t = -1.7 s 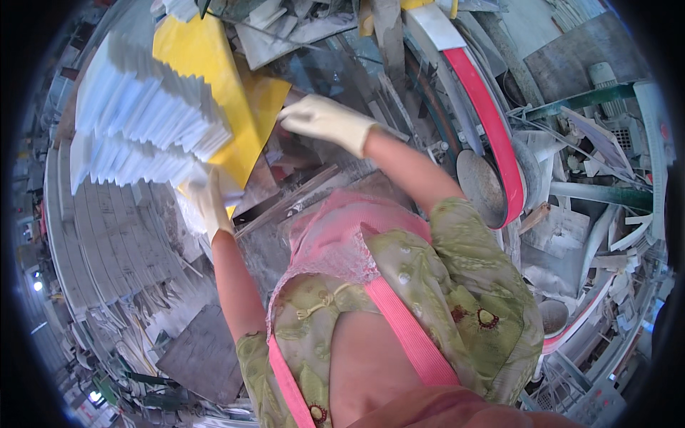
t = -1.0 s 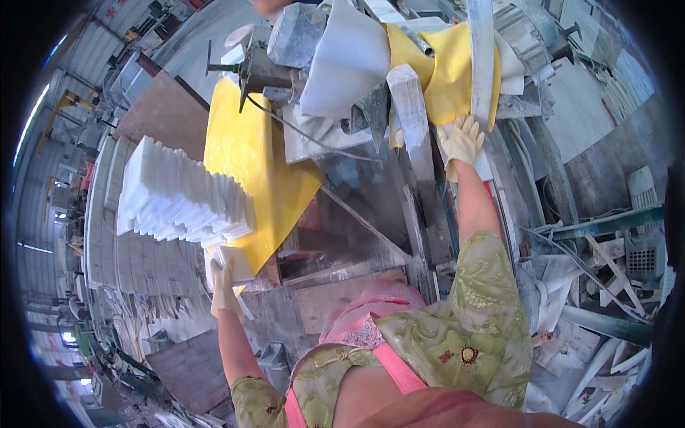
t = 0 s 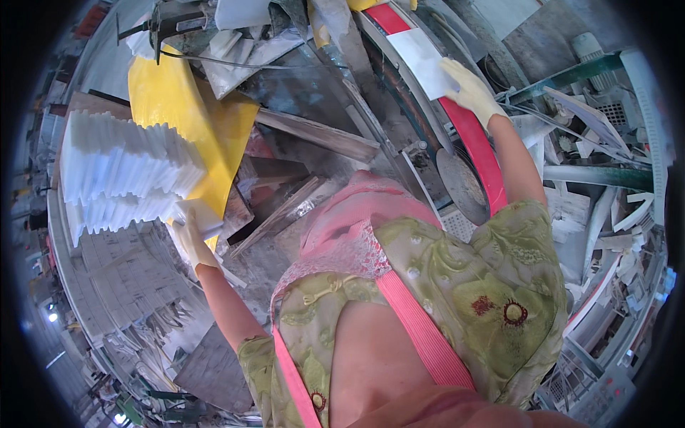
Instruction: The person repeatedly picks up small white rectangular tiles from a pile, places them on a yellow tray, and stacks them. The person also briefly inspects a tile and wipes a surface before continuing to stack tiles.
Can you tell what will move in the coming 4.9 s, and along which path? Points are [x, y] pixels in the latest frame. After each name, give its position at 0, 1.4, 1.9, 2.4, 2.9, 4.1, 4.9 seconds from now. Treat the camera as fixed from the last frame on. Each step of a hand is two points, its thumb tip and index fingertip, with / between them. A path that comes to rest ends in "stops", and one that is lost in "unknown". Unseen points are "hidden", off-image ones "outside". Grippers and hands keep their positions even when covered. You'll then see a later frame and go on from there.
small white marble tile: [426, 66] [192, 208] [203, 212] stops
square white marble tile: hidden [421, 57] [421, 57] [416, 63] [417, 65] [425, 71] [411, 40]
left hand: [189, 207]/[183, 209] [177, 203]/[188, 203] [188, 207]/[182, 208] [183, 210]/[175, 216] [181, 211]/[176, 216] [182, 210]/[176, 214] [242, 184]/[240, 170]
right hand: [443, 91]/[439, 63] [192, 227]/[187, 209] [376, 73]/[375, 61] [420, 58]/[416, 35] [418, 82]/[405, 49] [440, 88]/[426, 58] [415, 55]/[415, 45]

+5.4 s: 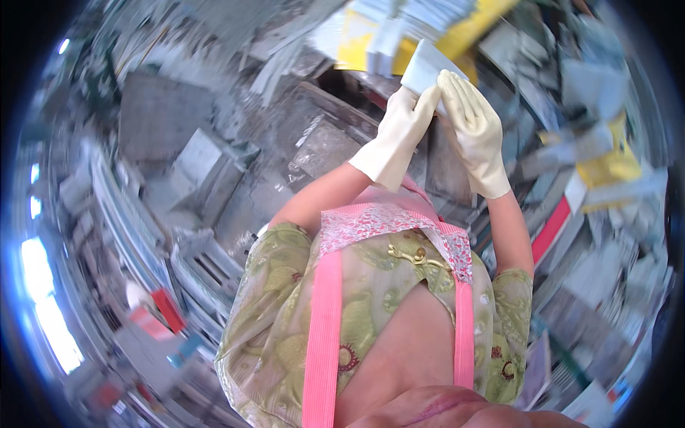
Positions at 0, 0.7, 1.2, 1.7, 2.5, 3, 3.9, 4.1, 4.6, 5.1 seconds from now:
square white marble tile: [430, 71] [161, 195] [154, 215] [155, 238] [163, 246] [161, 250] [189, 100] [208, 70] [261, 24] [315, 39]
left hand: [433, 87]/[433, 91] [168, 187]/[184, 177] [156, 209]/[160, 197] [159, 240]/[154, 225] [173, 250]/[162, 237] [176, 254]/[161, 243] [201, 97]/[220, 98] [221, 70]/[237, 75] [252, 34]/[277, 25] [292, 43]/[323, 51]
right hand: [444, 107]/[445, 77] [375, 47]/[366, 21] [375, 33]/[366, 9] [356, 32]/[343, 11] [357, 37]/[344, 18] [361, 39]/[347, 21] [416, 52]/[409, 28] [434, 58]/[430, 34] [445, 62]/[445, 38] [356, 13]/outside

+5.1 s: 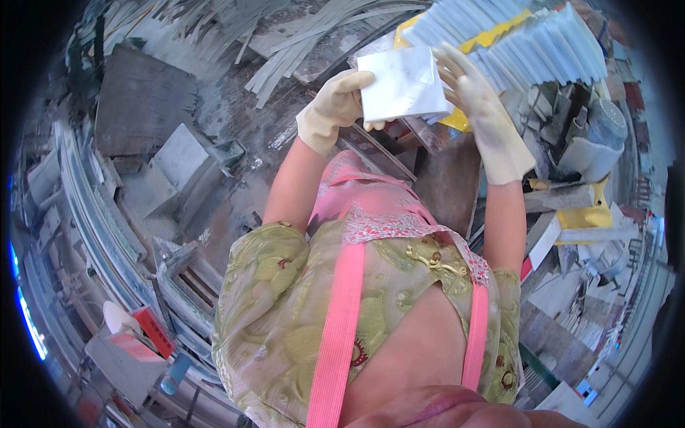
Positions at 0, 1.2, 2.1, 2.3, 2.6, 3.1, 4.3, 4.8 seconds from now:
square white marble tile: [401, 83] [436, 115] [499, 135] [511, 73] outside outside outside outside
left hand: [363, 73]/[392, 91] [421, 89]/[423, 113] [497, 136]/[488, 142] [499, 67]/[495, 77] outside outside outside outside
right hand: [460, 80]/[443, 49] [456, 117]/[463, 94] [495, 164]/[520, 135] [519, 153]/[547, 128] [523, 140]/[540, 116] [504, 160]/[517, 135] [497, 194]/[506, 179] [492, 197]/[501, 181]

